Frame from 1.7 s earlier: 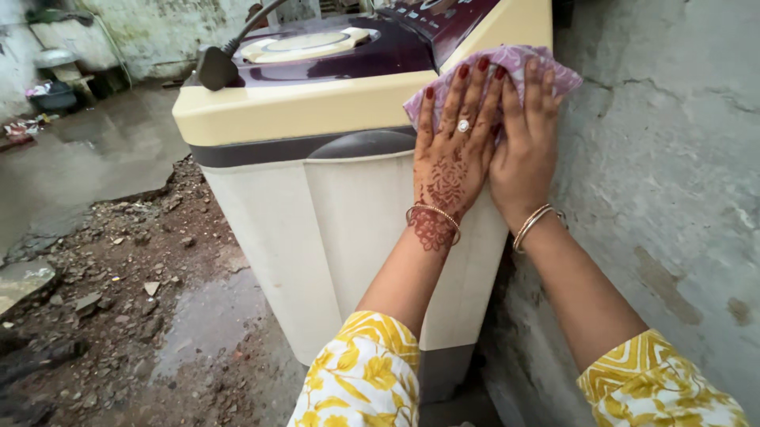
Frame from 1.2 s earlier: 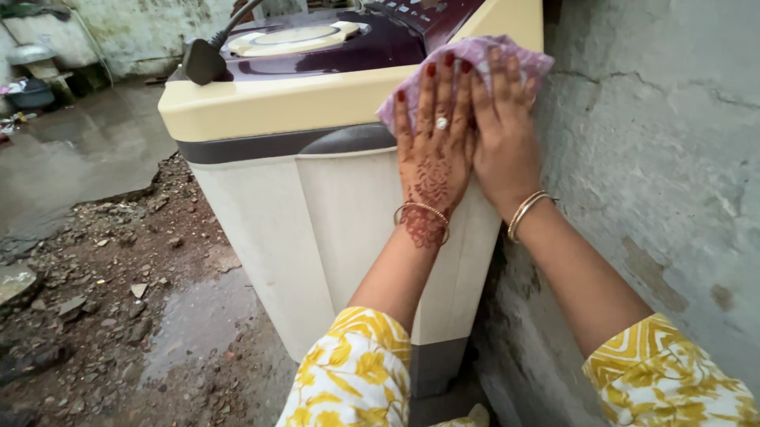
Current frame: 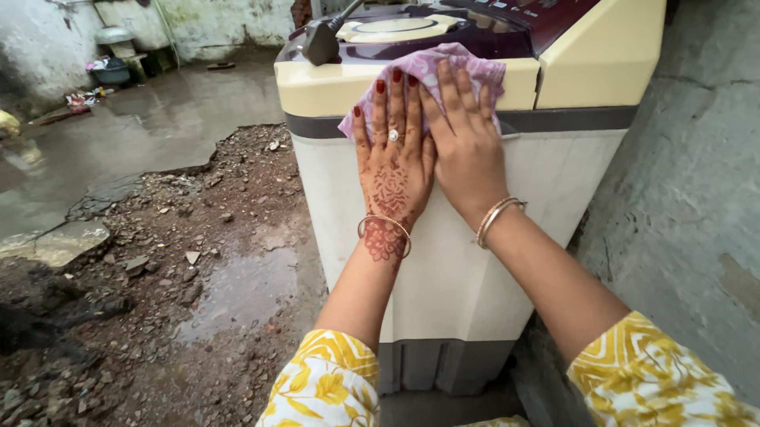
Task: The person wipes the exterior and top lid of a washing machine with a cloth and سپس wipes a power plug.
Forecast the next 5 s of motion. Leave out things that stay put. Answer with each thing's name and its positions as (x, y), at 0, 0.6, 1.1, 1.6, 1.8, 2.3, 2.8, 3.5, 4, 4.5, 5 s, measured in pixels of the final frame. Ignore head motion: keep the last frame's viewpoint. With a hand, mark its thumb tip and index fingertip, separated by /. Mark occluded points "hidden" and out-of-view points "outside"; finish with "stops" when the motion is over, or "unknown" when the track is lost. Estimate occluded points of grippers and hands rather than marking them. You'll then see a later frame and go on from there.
pink patterned cloth: (427, 87) (376, 98) (360, 163) (366, 178) (360, 149) (379, 209) (405, 176) (426, 159) (452, 182) (489, 183) (513, 147)
left hand: (430, 135)/(412, 83) (371, 142)/(354, 92) (359, 202)/(334, 165) (368, 208)/(349, 175) (367, 182)/(347, 143) (384, 235)/(370, 203) (404, 202)/(394, 165) (426, 188)/(419, 148) (452, 207)/(450, 169) (487, 214)/(490, 175) (509, 180)/(512, 140)
right hand: (435, 129)/(425, 84) (374, 137)/(364, 93) (366, 199)/(347, 169) (383, 208)/(361, 177) (377, 183)/(359, 148) (400, 240)/(381, 209) (418, 207)/(407, 170) (444, 194)/(432, 155) (466, 213)/(461, 174) (496, 214)/(498, 180) (516, 179)/(522, 142)

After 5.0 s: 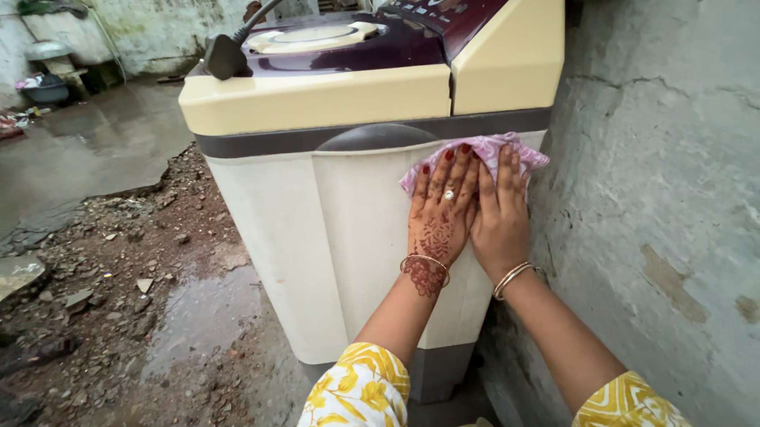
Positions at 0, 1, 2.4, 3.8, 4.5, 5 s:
pink patterned cloth: (475, 163) (489, 210) (428, 259) (370, 272) (331, 305) (343, 277)
left hand: (473, 195)/(474, 155) (478, 241)/(491, 207) (413, 293)/(415, 263) (327, 325)/(296, 285) (274, 341)/(246, 299) (278, 334)/(252, 298)
right hand: (479, 195)/(484, 157) (497, 237)/(504, 208) (432, 287)/(420, 260) (345, 310)/(332, 274) (342, 339)/(308, 335) (340, 314)/(309, 301)

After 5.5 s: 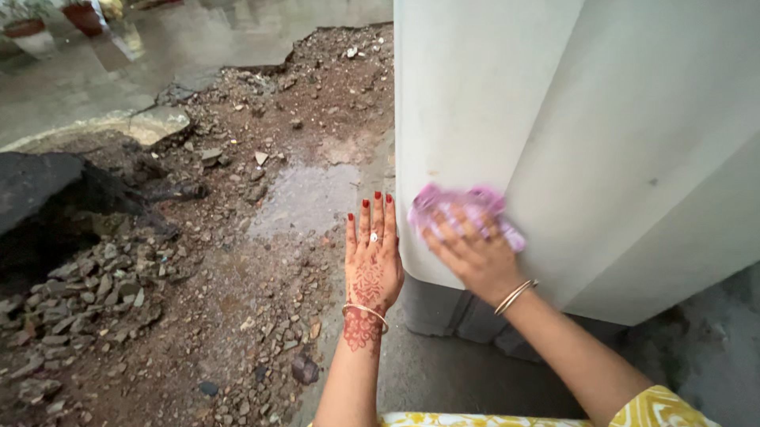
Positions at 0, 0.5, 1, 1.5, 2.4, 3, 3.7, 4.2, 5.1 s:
pink patterned cloth: (463, 215) (445, 243) (438, 243) (452, 238) (456, 256) (474, 291) (508, 293) (549, 236) (572, 290)
left hand: (391, 242)/(387, 201) (386, 247)/(385, 201) (390, 258)/(385, 217) (384, 265)/(383, 224) (386, 273)/(383, 231) (392, 308)/(385, 261) (445, 315)/(448, 267) (457, 315)/(462, 268) (461, 322)/(465, 267)
right hand: (447, 247)/(425, 228) (441, 279)/(419, 260) (432, 278)/(410, 259) (435, 267)/(421, 253) (447, 291)/(427, 274) (470, 325)/(448, 305) (510, 321)/(483, 302) (532, 266)/(523, 237) (577, 306)/(568, 285)

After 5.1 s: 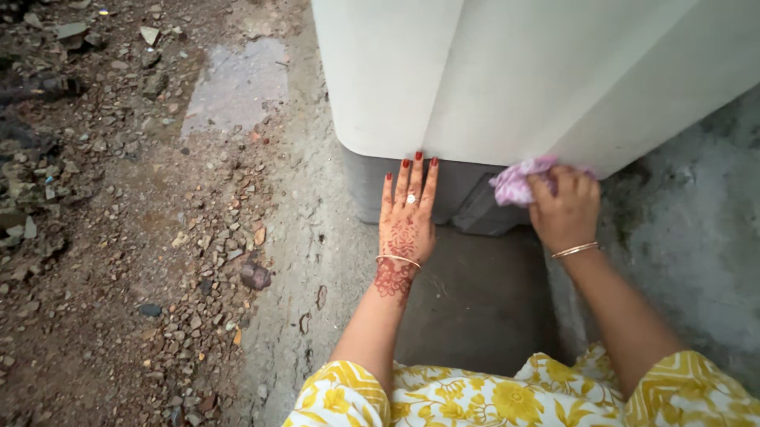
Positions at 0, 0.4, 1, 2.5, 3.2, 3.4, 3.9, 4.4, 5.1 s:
pink patterned cloth: (534, 181) (549, 173) (517, 206) (477, 240) (427, 202) (401, 163) (404, 205) (378, 203) (426, 216)
left hand: (422, 215)/(431, 158) (421, 214)/(436, 164) (421, 223)/(447, 173) (419, 244)/(441, 195) (333, 222)/(347, 174) (322, 236)/(327, 183) (323, 230)/(328, 182) (314, 228)/(317, 175) (300, 223)/(308, 175)
right hand: (536, 197)/(531, 176) (544, 188)/(548, 169) (520, 217)/(513, 198) (488, 245)/(475, 236) (431, 216)/(410, 203) (411, 185)/(387, 172) (413, 225)/(398, 213) (387, 226)/(370, 210) (442, 233)/(426, 220)

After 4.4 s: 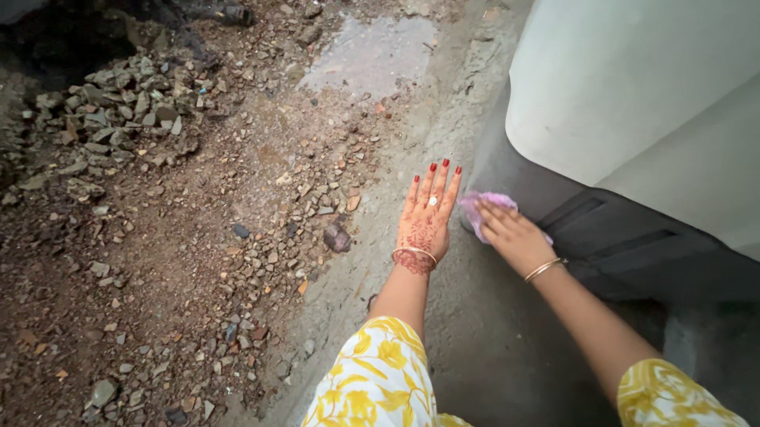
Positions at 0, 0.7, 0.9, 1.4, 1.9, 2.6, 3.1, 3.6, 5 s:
pink patterned cloth: (493, 213) (538, 241) (549, 241) (562, 216) (579, 233) (595, 235) (587, 236) (589, 257) outside
left hand: (432, 218)/(457, 170) (422, 210)/(450, 168) (441, 211)/(478, 180) (469, 216)/(503, 189) (471, 214)/(505, 190) (469, 221)/(506, 197) (475, 220)/(512, 199) (483, 238)/(520, 218) outside
right hand: (494, 238)/(482, 217) (551, 263)/(537, 245) (565, 262)/(553, 243) (573, 241)/(553, 221) (596, 254)/(583, 239) (611, 255)/(595, 239) (600, 256)/(576, 237) (601, 278)/(581, 256) outside

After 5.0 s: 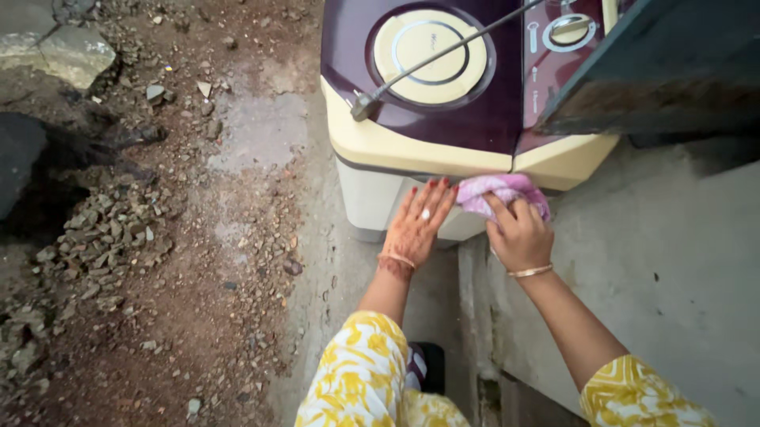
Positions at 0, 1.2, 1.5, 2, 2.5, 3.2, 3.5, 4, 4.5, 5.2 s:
pink patterned cloth: (502, 197) (420, 35) (429, 19) (440, 3) outside (485, 3) outside outside outside outside
left hand: (428, 218)/(454, 181) (359, 23)/outside outside outside outside outside outside outside outside outside
right hand: (492, 215)/(486, 190) (410, 44)/(424, 8) (420, 28)/outside outside outside (462, 15)/outside (455, 2)/outside outside outside outside

